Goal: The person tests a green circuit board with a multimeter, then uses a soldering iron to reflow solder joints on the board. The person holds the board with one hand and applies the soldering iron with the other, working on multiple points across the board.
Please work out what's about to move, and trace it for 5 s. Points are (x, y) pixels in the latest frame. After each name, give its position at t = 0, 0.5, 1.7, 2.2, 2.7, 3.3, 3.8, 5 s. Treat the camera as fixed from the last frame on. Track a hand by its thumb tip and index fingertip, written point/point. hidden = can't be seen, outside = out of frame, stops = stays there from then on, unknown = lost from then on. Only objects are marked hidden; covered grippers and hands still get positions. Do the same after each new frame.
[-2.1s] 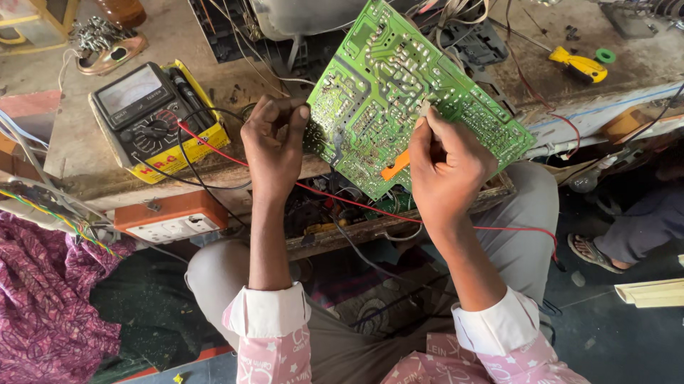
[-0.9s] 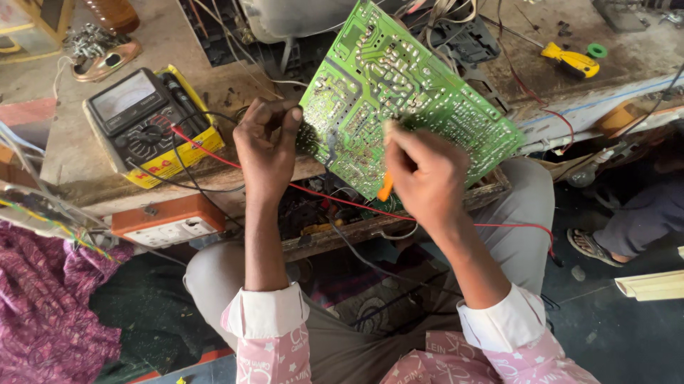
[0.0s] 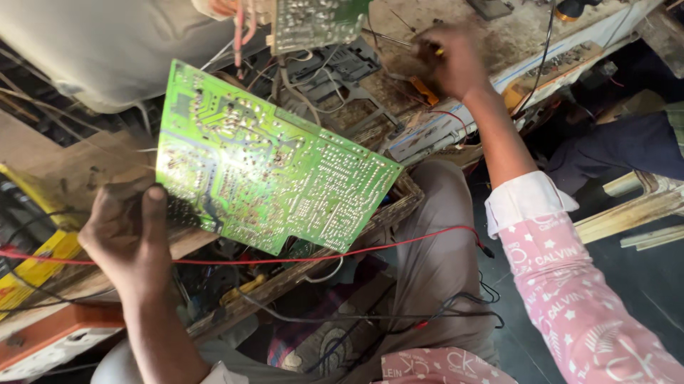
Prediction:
green circuit board: (265, 171) (263, 168) (252, 171) (246, 174) (246, 171) (251, 172) (254, 171) (247, 162)
black-handled soldering iron: hidden hidden hidden hidden hidden (633, 8) (613, 42) (536, 39)
yellow and black screwdriver: (431, 49) (440, 52) (408, 72) stops
left hand: (157, 190)/(154, 185) (157, 183)/(151, 180) (158, 190)/(153, 194) (156, 196)/(150, 195) (160, 193)/(157, 180) (160, 191)/(157, 178) (161, 191)/(158, 182) (166, 184)/(167, 167)
right hand: (422, 50)/(422, 47) (447, 64)/(455, 52) (495, 47)/(494, 24) unknown

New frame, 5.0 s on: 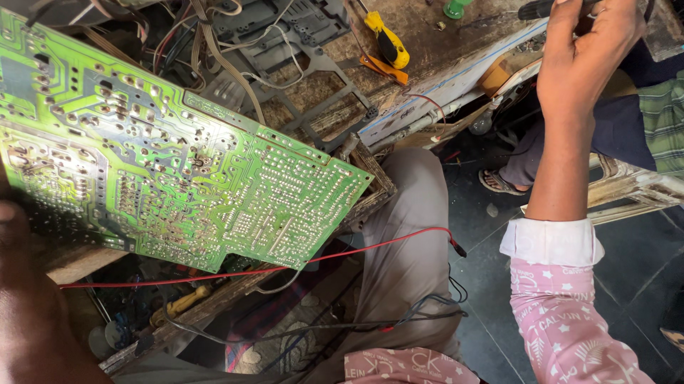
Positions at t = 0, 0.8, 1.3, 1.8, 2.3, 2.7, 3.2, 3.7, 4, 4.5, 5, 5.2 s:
green circuit board: (160, 160) (165, 164) (171, 163) (183, 163) (186, 172) (155, 199) (156, 201) (154, 202) (154, 205) (148, 211) (142, 222) (139, 224)
black-handled soldering iron: (543, 9) (531, 3) (513, 0) outside (479, 161) (360, 216) (349, 211) (351, 209) (358, 207) (355, 209) (356, 205) (359, 200)
left hand: (10, 206)/(24, 171) (17, 208)/(23, 178) (4, 212)/(20, 186) (2, 206)/outside outside outside outside outside outside outside outside outside
right hand: outside/(571, 14) outside/(558, 19) outside/(541, 3) outside (563, 199)/(544, 169) (422, 268)/(439, 219) (411, 261)/(429, 216) (415, 255)/(422, 220) (419, 250)/(425, 218) (416, 255)/(424, 220) (421, 250)/(425, 216) (425, 247)/(428, 214)

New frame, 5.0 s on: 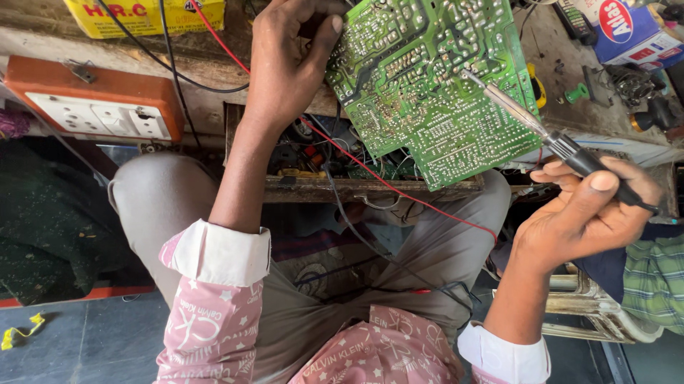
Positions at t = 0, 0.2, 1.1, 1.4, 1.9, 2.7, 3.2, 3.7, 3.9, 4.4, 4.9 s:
right hand: (610, 176)/(603, 167) (607, 178)/(605, 167) (612, 175)/(607, 166) (615, 175)/(607, 166) (622, 178)/(616, 169) (616, 176)/(613, 167) (619, 178)/(613, 169) (617, 177)/(612, 170) (623, 176)/(617, 168) stops

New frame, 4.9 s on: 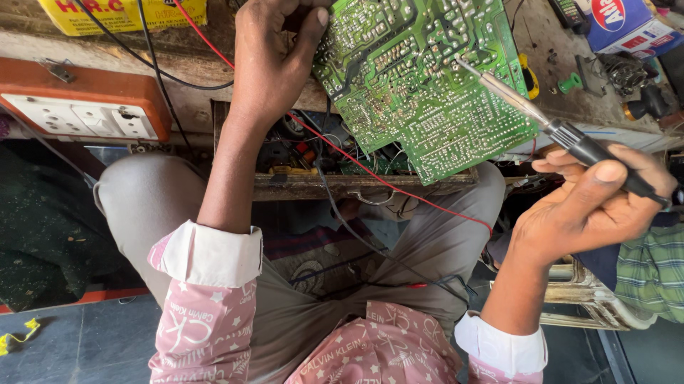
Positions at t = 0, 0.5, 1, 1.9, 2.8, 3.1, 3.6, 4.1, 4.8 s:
right hand: (616, 166)/(609, 158) (614, 167)/(609, 157) (609, 165)/(606, 157) (610, 164)/(606, 156) (613, 163)/(609, 155) (618, 166)/(611, 158) (600, 171)/(610, 164) (591, 174)/(606, 165) (605, 167)/(616, 158)

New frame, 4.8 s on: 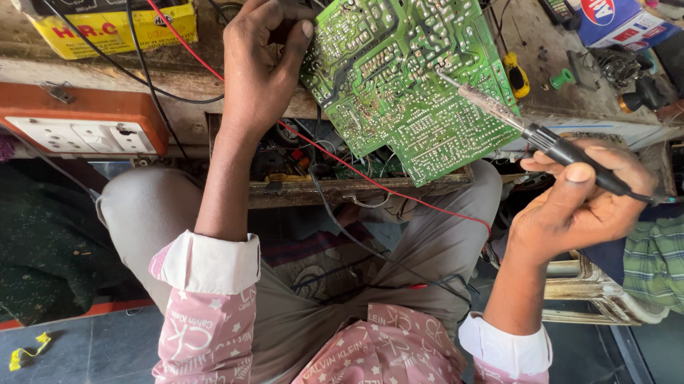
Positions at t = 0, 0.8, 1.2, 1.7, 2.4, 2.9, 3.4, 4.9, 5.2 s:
black-handled soldering iron: (540, 137) (558, 125) (552, 125) (535, 139) (522, 145) (513, 147) (511, 147) (527, 144) (519, 145)
right hand: (587, 163)/(598, 154) (611, 154)/(600, 150) (608, 150)/(592, 152) (585, 171)/(584, 165) (560, 183)/(568, 175) (550, 179)/(548, 162) (547, 176)/(545, 156) (566, 180)/(566, 159) (559, 178)/(559, 157)

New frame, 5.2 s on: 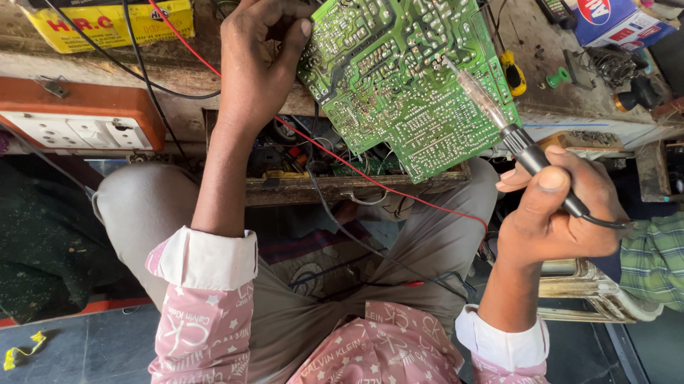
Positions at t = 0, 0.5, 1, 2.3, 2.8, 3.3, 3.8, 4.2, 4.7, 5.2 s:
black-handled soldering iron: (515, 139) (533, 135) (533, 133) (530, 135) (539, 134) (532, 133) (533, 133) (534, 133) (535, 132) (529, 134)
right hand: (555, 170)/(555, 151) (592, 161)/(575, 146) (594, 158)/(561, 149) (591, 159)/(551, 153) (601, 157)/(565, 153) (594, 154)/(552, 150) (595, 156)/(557, 150) (596, 156)/(558, 152) (596, 154)/(558, 152) (594, 158)/(551, 152)

